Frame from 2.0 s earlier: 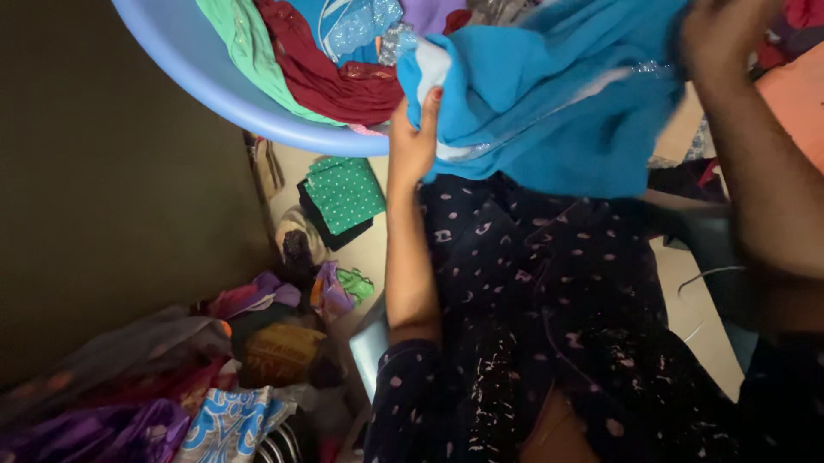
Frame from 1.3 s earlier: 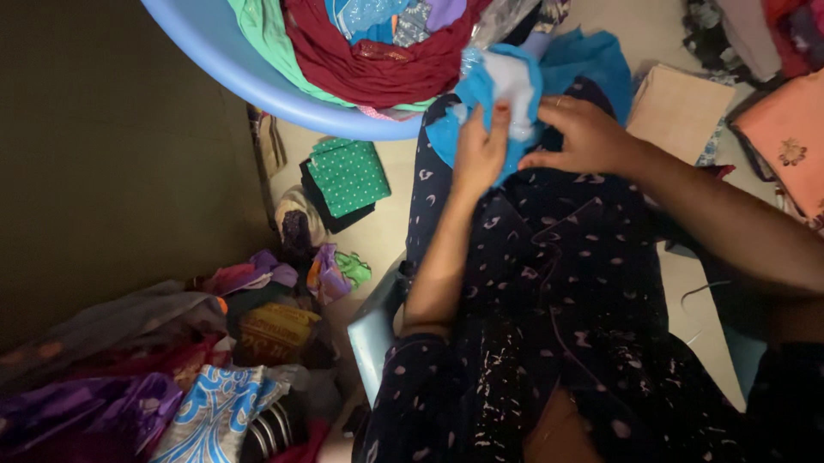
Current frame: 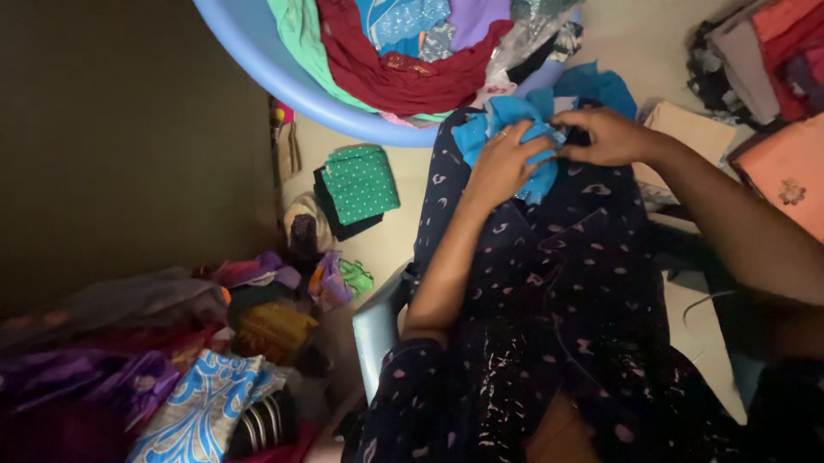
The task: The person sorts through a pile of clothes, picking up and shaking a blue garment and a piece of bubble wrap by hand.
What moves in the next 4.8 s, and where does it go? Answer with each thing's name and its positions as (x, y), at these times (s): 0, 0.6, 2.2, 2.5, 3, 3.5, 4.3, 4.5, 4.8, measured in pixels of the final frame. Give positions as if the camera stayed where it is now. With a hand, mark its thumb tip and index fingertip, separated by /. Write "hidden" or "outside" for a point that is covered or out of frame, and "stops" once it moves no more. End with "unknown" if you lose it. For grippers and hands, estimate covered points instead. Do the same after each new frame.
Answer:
blue garment with sparkly border: (530, 126) (530, 133) (628, 73) (602, 83) (600, 69) (561, 86) (518, 86) stops
left hand: (545, 162)/(551, 144) (538, 183)/(538, 170) (451, 84)/(446, 70) (446, 48)/(428, 38) (586, 55)/(591, 35) (578, 87)/(582, 66) (608, 126)/(608, 116) (607, 130)/(604, 119) (614, 142)/(599, 111)
right hand: (562, 155)/(550, 124) (570, 125)/(570, 127) unknown

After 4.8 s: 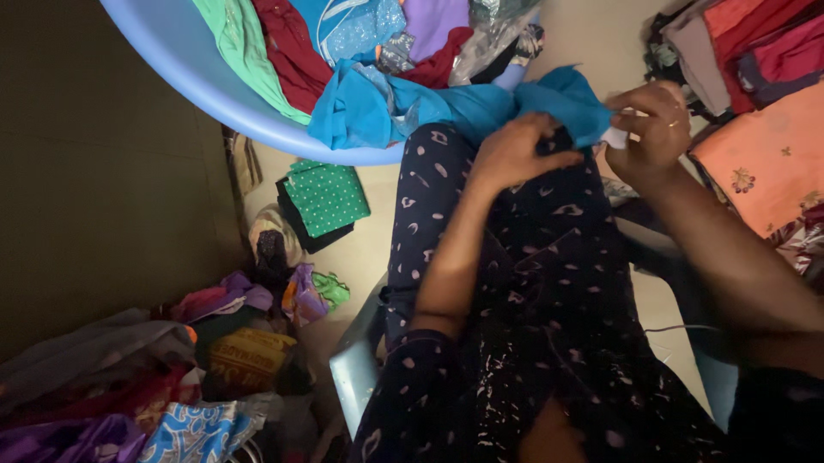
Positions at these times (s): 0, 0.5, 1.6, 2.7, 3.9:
blue garment with sparkly border: (483, 109) (487, 105) (538, 85) (474, 108) (490, 110)
left hand: (576, 161)/(559, 129) (547, 121)/(545, 108) (479, 82)/(485, 82) (552, 100)/(542, 132) (562, 123)/(573, 125)
right hand: (602, 117)/(621, 120) (630, 93)/(642, 96) (684, 43)/(706, 40) (592, 115)/(583, 119) (581, 185)/(568, 183)

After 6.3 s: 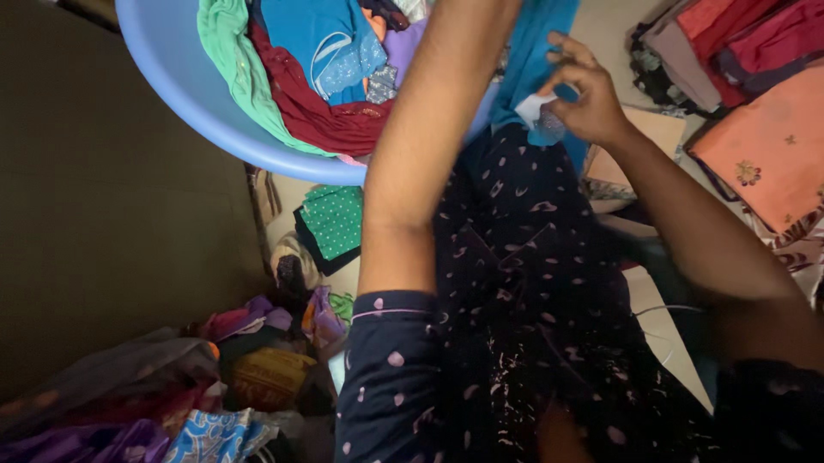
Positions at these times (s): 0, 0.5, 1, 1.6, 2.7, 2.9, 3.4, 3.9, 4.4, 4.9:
blue garment with sparkly border: (530, 64) (518, 67) (508, 89) (585, 80) (632, 52) (615, 59) (599, 83) (557, 76) (618, 73) (603, 67)
right hand: (542, 103)/(543, 93) (558, 73)/(556, 68) (617, 27)/(608, 21) (612, 32)/(615, 29) outside outside outside/(699, 7) (552, 115)/(554, 91) outside outside

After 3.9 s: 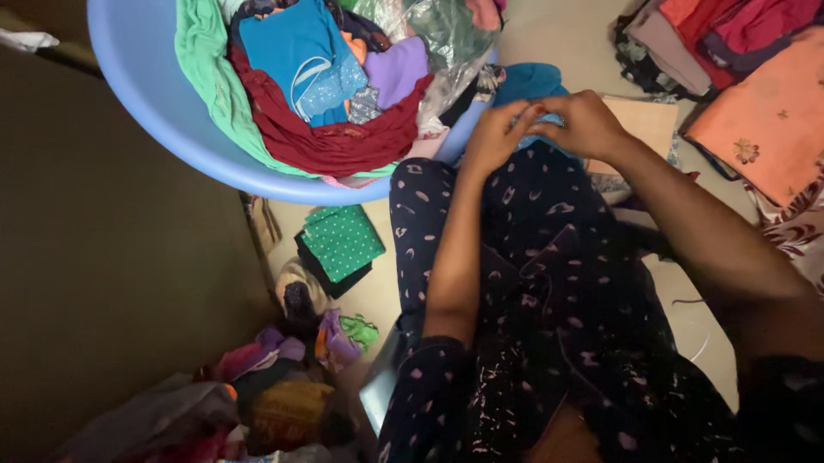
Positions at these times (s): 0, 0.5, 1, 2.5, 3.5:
blue garment with sparkly border: (530, 96) (591, 87) (575, 83) (534, 120) (572, 93)
left hand: (536, 111)/(537, 111) (526, 131)/(523, 135) (474, 90)/(485, 94) (513, 125)/(509, 130) (493, 105)/(494, 111)
right hand: (530, 133)/(530, 110) outside (649, 5)/(646, 7) (532, 124)/(537, 123) (642, 16)/(645, 14)

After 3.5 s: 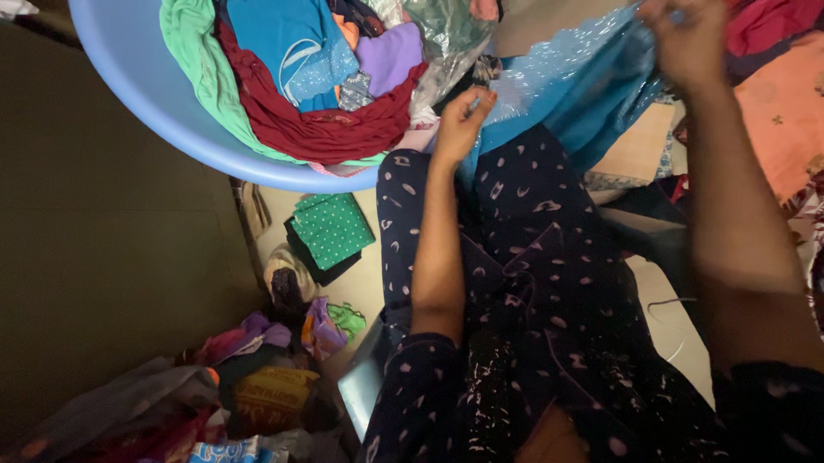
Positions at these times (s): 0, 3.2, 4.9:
left hand: (492, 99)/(493, 106) (468, 97)/(470, 97) (511, 115)/(505, 114)

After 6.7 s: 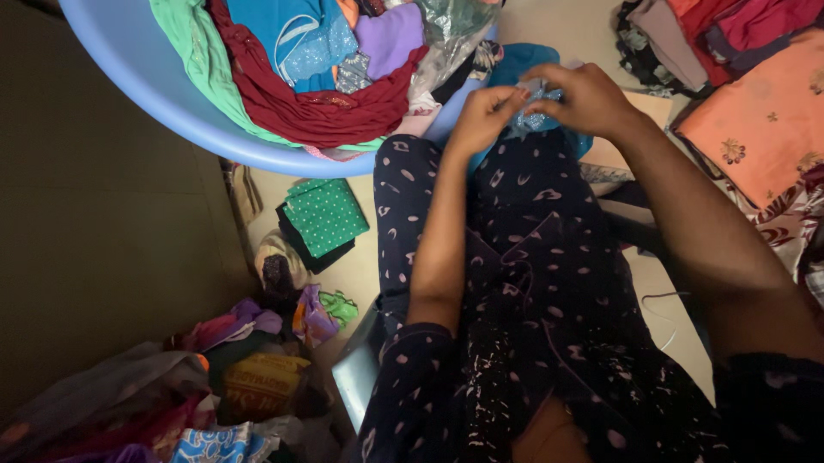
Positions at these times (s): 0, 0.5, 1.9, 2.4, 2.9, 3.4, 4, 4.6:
blue garment with sparkly border: (530, 100) (561, 88) (527, 107) (531, 104) (560, 86) (546, 95) (555, 71) (570, 71)
left hand: (523, 96)/(528, 100) (517, 103)/(507, 107) (511, 106)/(514, 112) (515, 116)/(516, 116) (496, 87)/(497, 58) (511, 103)/(507, 86) (492, 78)/(502, 81) (508, 79)/(513, 82)
right hand: (527, 113)/(526, 87) (592, 31)/(605, 28) (524, 116)/(526, 97) (536, 111)/(544, 92) (583, 53)/(595, 52) (569, 96)/(567, 81) (614, 38)/(604, 29) (651, 23)/(641, 14)

